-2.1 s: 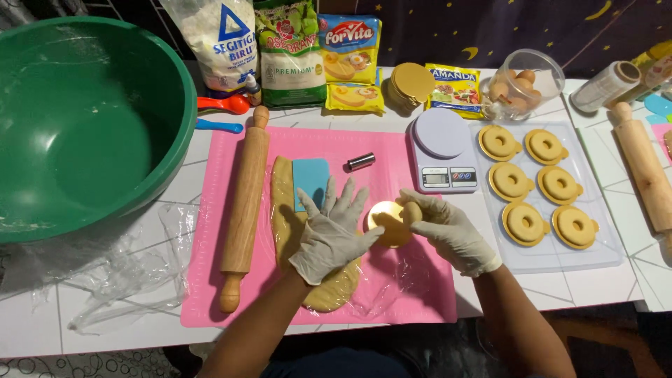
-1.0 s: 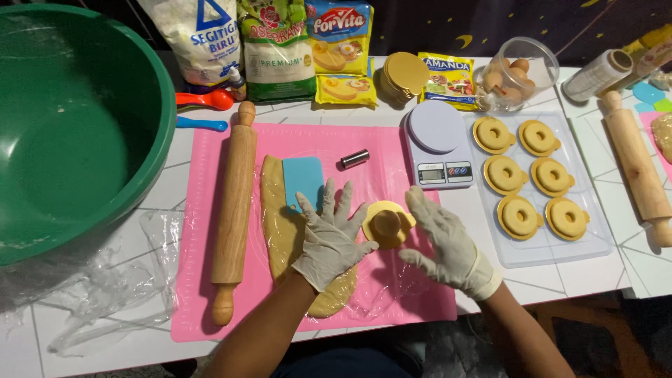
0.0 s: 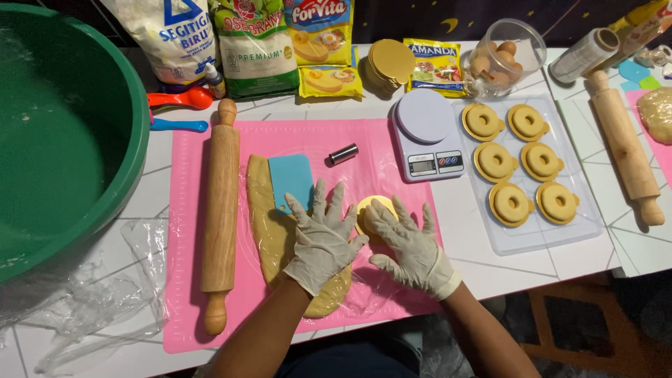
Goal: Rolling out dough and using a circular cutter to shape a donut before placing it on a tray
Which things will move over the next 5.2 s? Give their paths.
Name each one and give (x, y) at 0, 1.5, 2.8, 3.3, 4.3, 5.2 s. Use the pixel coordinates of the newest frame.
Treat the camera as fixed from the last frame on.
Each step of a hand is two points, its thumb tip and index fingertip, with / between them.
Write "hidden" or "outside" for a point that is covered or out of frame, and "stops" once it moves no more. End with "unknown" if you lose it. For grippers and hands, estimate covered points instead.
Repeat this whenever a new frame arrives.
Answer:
right hand: (368, 262)/(370, 210) (369, 244)/(363, 207) (375, 258)/(372, 218) (374, 245)/(373, 204) (366, 248)/(363, 203) (379, 255)/(374, 219)

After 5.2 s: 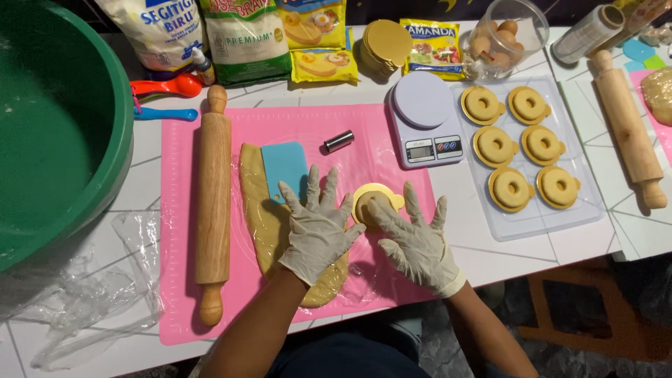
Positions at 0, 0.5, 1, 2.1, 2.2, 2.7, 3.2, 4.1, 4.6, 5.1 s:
right hand: (376, 243)/(370, 206) (375, 243)/(371, 206) (378, 231)/(373, 195) (364, 234)/(358, 196) (361, 239)/(355, 200) (371, 240)/(365, 203) (378, 236)/(371, 203) (370, 222)/(366, 188) (368, 223)/(361, 188) (363, 240)/(353, 207)

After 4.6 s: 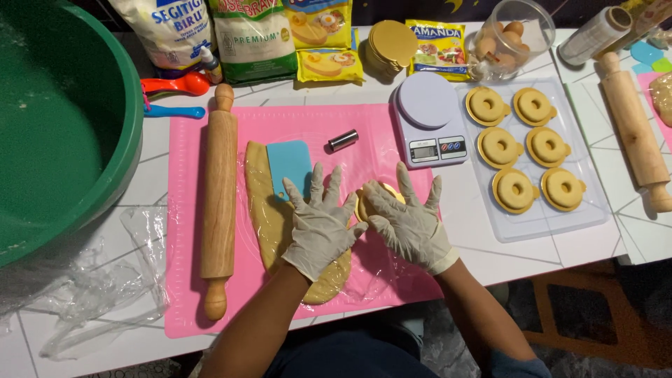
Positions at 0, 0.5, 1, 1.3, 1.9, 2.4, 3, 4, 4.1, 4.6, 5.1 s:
right hand: (371, 221)/(364, 186) (367, 237)/(357, 205) (375, 239)/(365, 207) (382, 238)/(375, 205) (388, 228)/(381, 197) (376, 216)/(371, 184) (369, 219)/(361, 187) (372, 239)/(363, 208) (374, 237)/(364, 207) (385, 229)/(377, 198) (376, 216)/(367, 187)

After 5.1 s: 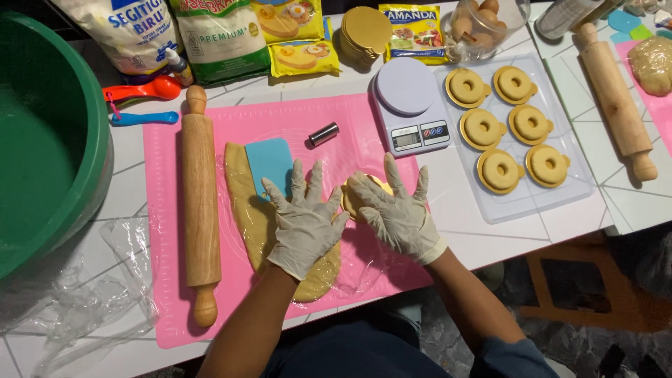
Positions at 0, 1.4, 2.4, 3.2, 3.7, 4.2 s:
right hand: (363, 210)/(351, 181) (377, 210)/(368, 178) (366, 227)/(353, 199) (371, 212)/(358, 182) (360, 208)/(346, 179) (359, 214)/(345, 186)

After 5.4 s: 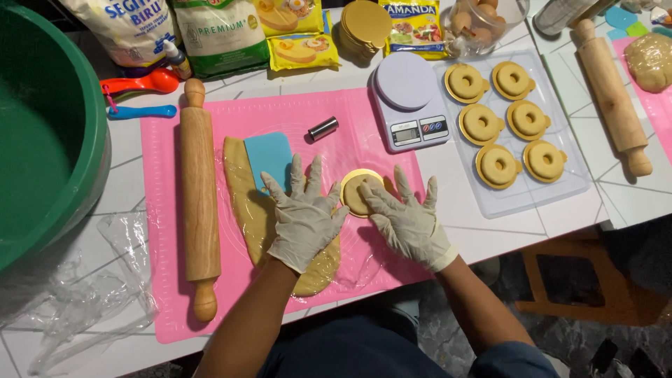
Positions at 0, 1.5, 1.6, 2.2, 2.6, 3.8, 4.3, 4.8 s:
right hand: (372, 216)/(361, 189) (362, 223)/(347, 193) (363, 224)/(349, 195) (364, 205)/(352, 178) (377, 193)/(360, 166) (399, 190)/(383, 157) (365, 200)/(353, 169) (373, 193)/(359, 164)

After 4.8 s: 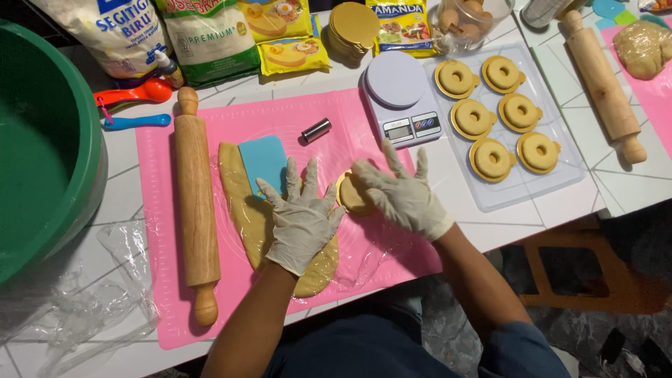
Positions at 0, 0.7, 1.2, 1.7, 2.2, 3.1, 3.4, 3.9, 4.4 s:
small metal cylindrical cutter: (315, 130) (315, 130) (315, 130) (315, 130) (315, 130) (341, 131) (368, 180) (363, 186) (363, 187)
right hand: (368, 193)/(353, 165) (351, 211)/(335, 184) (364, 222)/(351, 194) (371, 213)/(357, 184) (385, 162)/(374, 141) (339, 148)/(328, 118) (364, 185)/(356, 158) (361, 195)/(352, 168) (361, 195)/(351, 168)

